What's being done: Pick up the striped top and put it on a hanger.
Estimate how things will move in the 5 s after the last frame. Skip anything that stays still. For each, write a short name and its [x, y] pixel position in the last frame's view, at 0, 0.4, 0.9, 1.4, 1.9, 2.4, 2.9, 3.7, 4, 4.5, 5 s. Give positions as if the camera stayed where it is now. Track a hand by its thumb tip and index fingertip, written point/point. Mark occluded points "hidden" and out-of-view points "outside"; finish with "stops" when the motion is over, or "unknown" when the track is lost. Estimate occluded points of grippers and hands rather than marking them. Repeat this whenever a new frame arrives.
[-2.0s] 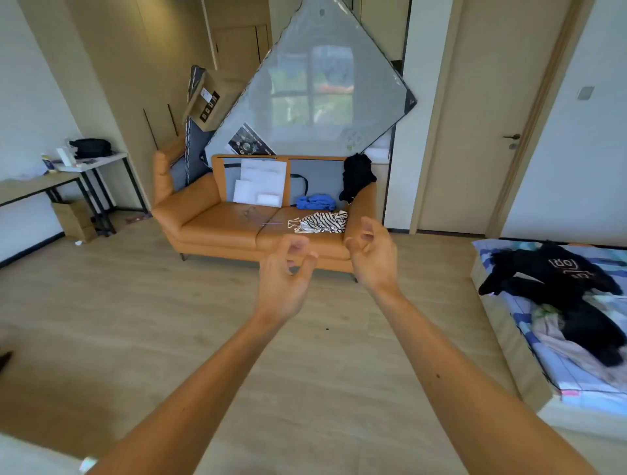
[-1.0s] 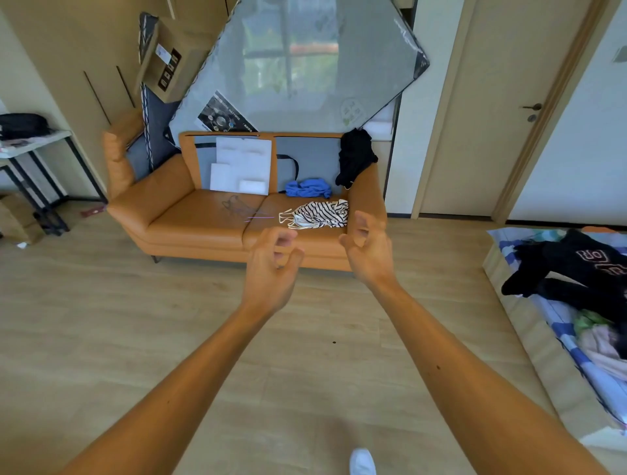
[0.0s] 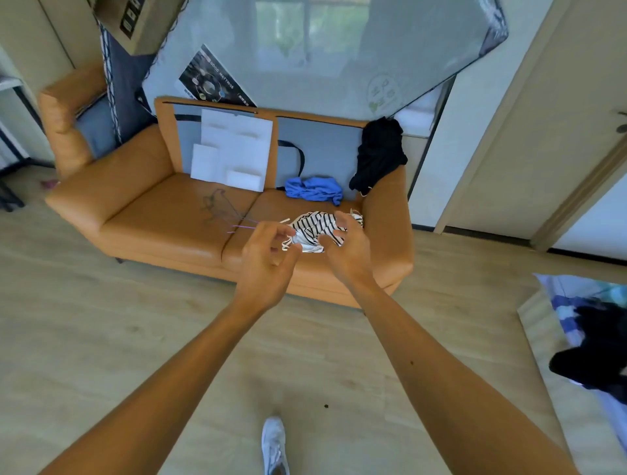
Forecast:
black and white striped top: [318, 230] [318, 230] [318, 230] [318, 230] [318, 230] [318, 230] [319, 218] [288, 85] [273, 70] [263, 56] [271, 63]
left hand: [297, 244]/[295, 233] [278, 173]/[277, 165] [296, 144]/[294, 140] [306, 155]/[307, 148] [308, 189]/[311, 183] [305, 206]/[308, 200] [306, 200]/[309, 193] [283, 58]/[289, 41] [266, 15]/outside outside outside
right hand: [320, 235]/[335, 213] [304, 176]/[317, 163] [313, 158]/[323, 151] [327, 172]/[334, 167] [336, 210]/[346, 202] [338, 233]/[356, 219] [330, 210]/[333, 208] [290, 33]/[287, 37] [279, 26]/[289, 5] [286, 1]/[278, 2] outside/[304, 7]

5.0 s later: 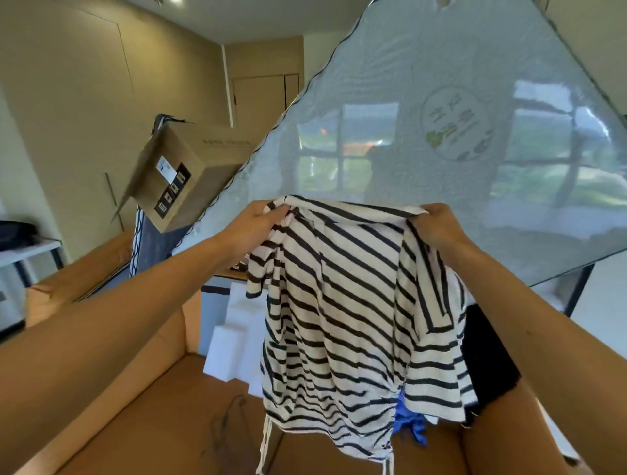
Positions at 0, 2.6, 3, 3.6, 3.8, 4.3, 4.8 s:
black and white striped top: [348, 323] [349, 355] [308, 370] [319, 397] [352, 404] [356, 390] [331, 380]
left hand: [287, 203]/[297, 208] [326, 210]/[327, 229] [356, 222]/[336, 241] [319, 331]/[315, 306] [339, 363]/[326, 343] [310, 308]/[320, 314] [255, 266]/[261, 261]
right hand: [414, 220]/[407, 229] [401, 269]/[392, 269] [353, 314]/[327, 285] [352, 236]/[347, 251] [349, 227]/[369, 239] [404, 248]/[399, 230] [443, 226]/[435, 227]

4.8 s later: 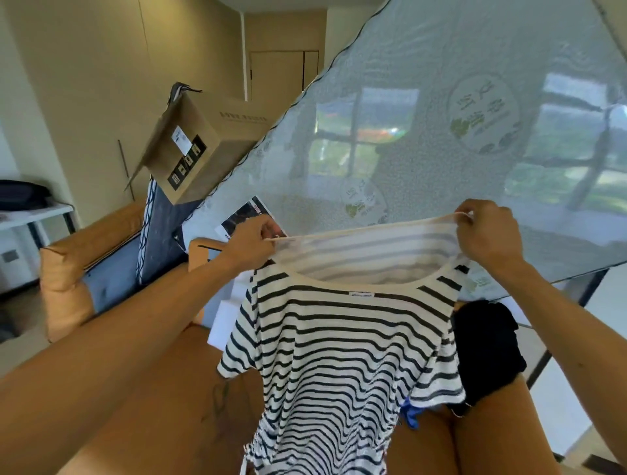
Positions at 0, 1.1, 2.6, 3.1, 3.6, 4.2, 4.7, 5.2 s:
black and white striped top: [343, 357] [258, 368] [232, 438] [225, 436] [229, 443] [257, 373] [270, 291] [267, 251]
teal wire hanger: hidden hidden [236, 397] [235, 396] [250, 383] [309, 314] [350, 192] [328, 135]
left hand: [273, 242]/[278, 238] [231, 251]/[213, 272] [218, 440]/[208, 455] [213, 440]/[201, 447] [223, 425]/[212, 436] [273, 332]/[262, 344] [291, 227]/[277, 236] [297, 142]/[286, 156]
right hand: [467, 216]/[458, 217] [354, 259]/[349, 273] [237, 434]/[244, 417] [238, 435]/[242, 424] [254, 394]/[257, 401] [305, 310]/[306, 319] [368, 203]/[363, 209] [347, 156]/[338, 162]

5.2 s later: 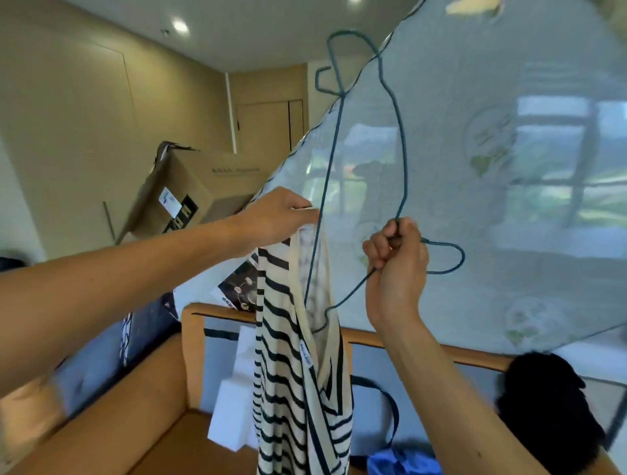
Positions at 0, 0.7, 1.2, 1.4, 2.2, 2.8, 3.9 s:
black and white striped top: [297, 372] [283, 326] [278, 342] [306, 356] [332, 350] [298, 335] [281, 348]
teal wire hanger: [362, 196] [325, 258] [331, 291] [337, 267] [344, 214] [311, 189] [293, 197]
left hand: [323, 210]/[309, 229] [286, 129]/[289, 149] [298, 153]/[282, 173] [292, 198]/[270, 213] [270, 192]/[243, 217] [226, 160]/[207, 192] [196, 179]/[191, 216]
right hand: [397, 224]/[391, 237] [358, 282]/[347, 304] [337, 282]/[350, 304] [346, 237]/[360, 264] [376, 222]/[380, 224] [422, 215]/[418, 223] [368, 204]/[385, 226]

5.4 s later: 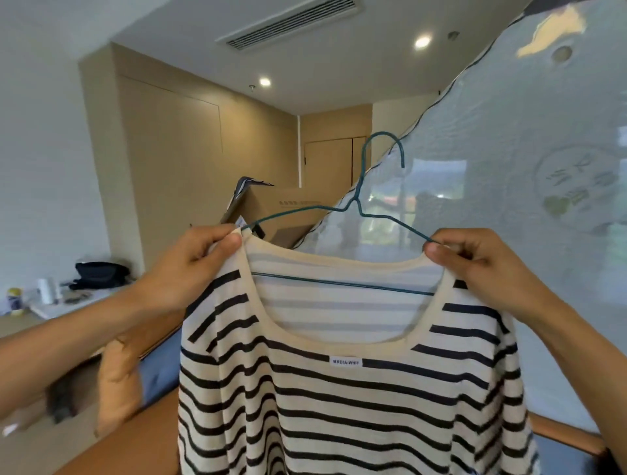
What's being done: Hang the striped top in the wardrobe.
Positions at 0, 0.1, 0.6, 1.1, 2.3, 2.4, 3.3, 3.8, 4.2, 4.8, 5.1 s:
black and white striped top: [348, 392] [325, 392] [124, 442] outside outside outside outside outside [38, 249] [122, 229] [153, 224]
teal wire hanger: [350, 235] [324, 235] [104, 261] outside outside outside outside outside [55, 218] [133, 209] [160, 204]
left hand: [243, 230]/[233, 263] [214, 232]/[199, 268] outside outside outside outside outside outside [44, 221]/[38, 225] [129, 211]/[125, 215] [154, 205]/[154, 209]
right hand: [425, 243]/[440, 269] [399, 240]/[412, 263] [207, 247]/[226, 271] outside outside outside outside [28, 224]/[37, 220] [78, 230]/[89, 226] [149, 222]/[155, 222] [173, 218]/[177, 218]

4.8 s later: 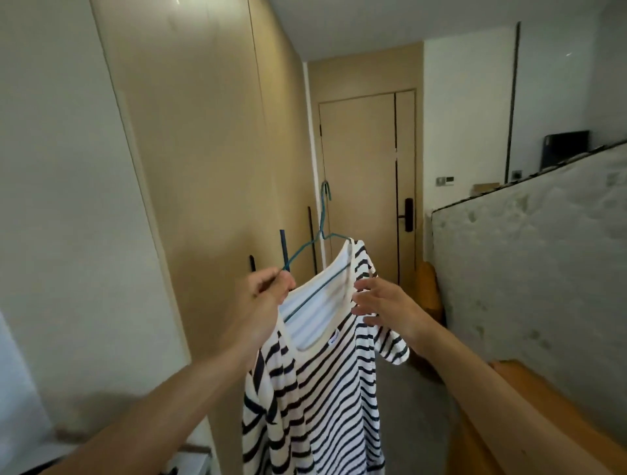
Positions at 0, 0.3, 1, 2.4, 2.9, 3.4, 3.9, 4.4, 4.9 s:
black and white striped top: [318, 377] [325, 292] [314, 227] [332, 218] [344, 221] [352, 219] [354, 217] [355, 215] [351, 213]
teal wire hanger: [319, 257] [316, 216] [306, 200] [315, 202] [326, 202] [338, 197] [339, 194] [340, 194] [334, 191]
wooden wardrobe door with black handle: [286, 196] [286, 196] [286, 196] [295, 205] [310, 212] [339, 212] [336, 212] [339, 208] [339, 208]
left hand: [289, 272]/[291, 298] [293, 224]/[300, 239] [296, 207]/[301, 213] [316, 205]/[322, 210] [327, 206]/[334, 210] [334, 199]/[341, 202] [335, 196]/[341, 199] [336, 197]/[341, 199] [335, 197]/[336, 199]
right hand: [352, 295]/[352, 287] [343, 256]/[342, 254] [323, 209]/[321, 209] [285, 238]/[280, 235] [309, 233]/[311, 233] [345, 221]/[347, 222] [353, 216]/[352, 216] [351, 209]/[356, 203] [342, 198]/[340, 203]

